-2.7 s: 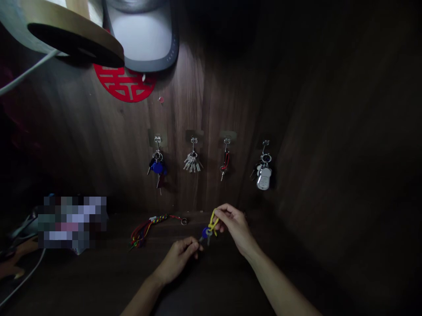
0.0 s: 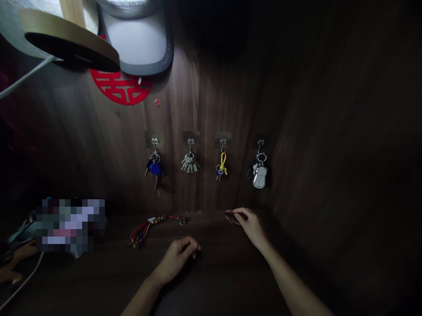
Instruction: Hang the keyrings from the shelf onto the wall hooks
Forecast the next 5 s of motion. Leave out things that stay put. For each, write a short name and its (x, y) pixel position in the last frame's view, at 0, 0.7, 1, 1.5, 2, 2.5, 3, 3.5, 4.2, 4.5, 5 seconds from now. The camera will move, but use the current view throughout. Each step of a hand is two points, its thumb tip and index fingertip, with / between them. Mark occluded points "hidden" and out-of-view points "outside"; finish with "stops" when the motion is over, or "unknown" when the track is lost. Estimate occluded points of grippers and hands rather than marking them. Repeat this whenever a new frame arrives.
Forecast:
key with orange-brown strap: (232, 217) (214, 229) (198, 241) (198, 237) (203, 235) (203, 231) (213, 222) (226, 182) (222, 163) (222, 166) (222, 167)
left hand: (198, 242)/(198, 253) (198, 246)/(200, 237) (202, 252)/(203, 247) (186, 230)/(189, 237) (192, 239)/(195, 235) (195, 246)/(194, 243) (194, 240)/(197, 241) (195, 240)/(197, 240) stops
right hand: (236, 213)/(231, 214) (214, 234)/(213, 237) (201, 234)/(200, 238) (208, 232)/(208, 235) (218, 221)/(217, 226) (221, 225)/(215, 212) (224, 208)/(220, 197) (231, 172)/(228, 170) (223, 147)/(223, 149) (224, 148)/(223, 155) (223, 167)/(224, 164)

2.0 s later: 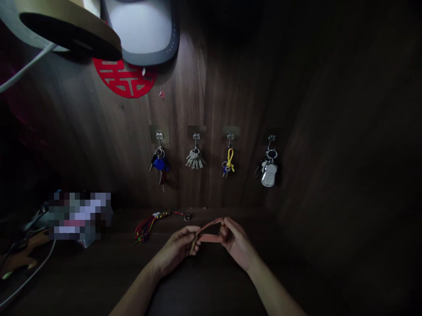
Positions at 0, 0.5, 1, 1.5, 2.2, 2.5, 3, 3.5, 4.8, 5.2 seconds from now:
key with orange-brown strap: (208, 233) (208, 228) (218, 220) (234, 179) (230, 159) (229, 162) stops
left hand: (197, 237)/(200, 232) (200, 244)/(199, 240) (199, 237)/(202, 238) (199, 237)/(202, 237) (198, 237)/(200, 235) (198, 237)/(200, 235) (198, 237)/(199, 236) (199, 242)/(200, 240) (159, 222)/(160, 215) (162, 221)/(163, 222)
right hand: (224, 219)/(223, 224) (227, 223)/(221, 210) (231, 206)/(227, 194) (239, 169)/(236, 167) (231, 142)/(230, 145) (232, 144)/(231, 150) (231, 164)/(231, 160) (231, 203)/(227, 200) (223, 231)/(218, 234) (223, 231)/(218, 234)

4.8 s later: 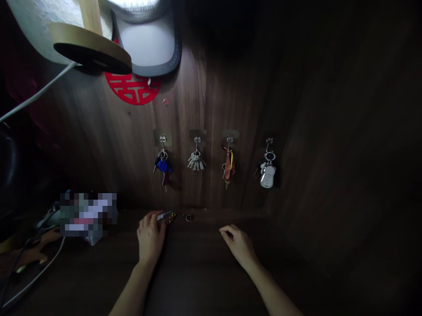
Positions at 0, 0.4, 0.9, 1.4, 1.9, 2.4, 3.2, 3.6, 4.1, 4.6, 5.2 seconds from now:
keys with red cord loop: hidden hidden hidden (199, 243) (211, 236) (207, 235) (210, 226) (210, 227) (212, 224) (233, 198) (235, 165)
keyring with multicolored braided tassel: (166, 216) (170, 219) (179, 221) stops
left hand: (162, 221)/(163, 214) (165, 220)/(166, 222) (198, 241)/(199, 244) (198, 236)/(201, 225) (204, 241)/(205, 249) (197, 235)/(201, 234) (194, 236)/(202, 234) (194, 236)/(202, 234) (192, 233)/(198, 232) (196, 238)/(201, 240) (196, 236)/(200, 239)
right hand: (223, 230)/(219, 234) (223, 231)/(219, 234) (210, 238)/(206, 235) (205, 238)/(205, 241) (219, 221)/(221, 227) (214, 233)/(217, 234) (221, 221)/(220, 222) (224, 219)/(220, 221) (223, 215)/(223, 219) (229, 186)/(227, 189) (232, 146)/(232, 150)

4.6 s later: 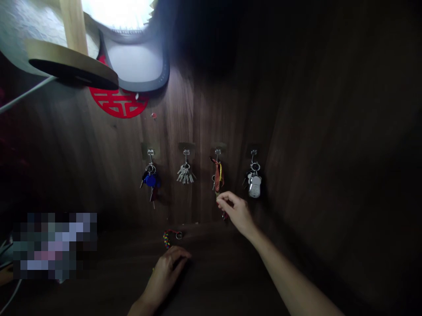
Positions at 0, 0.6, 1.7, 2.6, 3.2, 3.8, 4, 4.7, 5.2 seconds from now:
keys with red cord loop: (224, 212) (224, 177) (219, 179) stops
keyring with multicolored braided tassel: (167, 239) (167, 239) (167, 239) (169, 235) (193, 257) (205, 266) (207, 261) (212, 245) (211, 250)
left hand: (187, 259)/(192, 261) (187, 257)/(191, 260) (189, 257)/(191, 261) (168, 245)/(171, 241) (187, 268)/(194, 254) (179, 251)/(184, 242) (182, 255)/(189, 243) (187, 257)/(188, 256) (182, 253)/(186, 252)
right hand: (218, 199)/(217, 202) (220, 159)/(220, 162) (224, 185)/(223, 179) (226, 241)/(222, 242) (223, 247)/(218, 249) (203, 278)/(201, 274) (209, 270)/(207, 269) (218, 249)/(215, 244) (216, 244)/(215, 249)

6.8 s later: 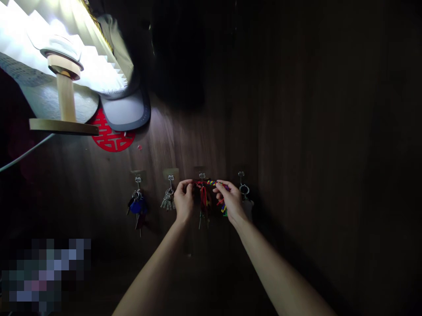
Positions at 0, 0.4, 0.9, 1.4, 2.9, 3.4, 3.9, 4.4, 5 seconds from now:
keyring with multicolored braided tassel: (212, 183) (212, 192) (213, 204) (211, 206) (211, 206) (211, 206) (211, 206) (211, 206) hidden
left hand: (191, 183)/(192, 181) (195, 194)/(196, 192) (199, 208)/(202, 202) (200, 238)/(200, 232) outside (64, 296)/(92, 251) (118, 223)/(120, 216) (141, 198)/(136, 196) (137, 198)/(138, 194)
right hand: (216, 183)/(217, 182) (216, 192)/(216, 191) (214, 213)/(213, 207) (215, 245)/(216, 237) outside/(159, 299) (183, 274)/(193, 238) (175, 295)/(173, 298) (179, 297)/(175, 303) (144, 219)/(137, 216)

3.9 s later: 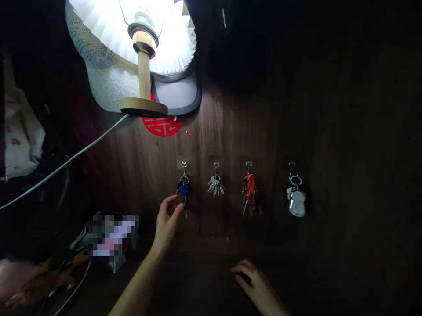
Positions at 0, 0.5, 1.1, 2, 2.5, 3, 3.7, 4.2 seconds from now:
key bunch with blue fobs: (183, 189) (184, 182) (184, 184) (176, 178) (173, 189) hidden hidden hidden
left hand: (181, 203)/(177, 196) (190, 182)/(185, 180) (193, 181)/(188, 178) (186, 178)/(182, 174) (182, 195)/(179, 184) unknown
right hand: (233, 271)/(228, 273) (235, 273)/(230, 277) (209, 201)/(200, 198) (195, 171)/(187, 167) (194, 171)/(186, 168) (221, 204)/(211, 203) (235, 189)/(226, 187) (231, 175)/(219, 166)

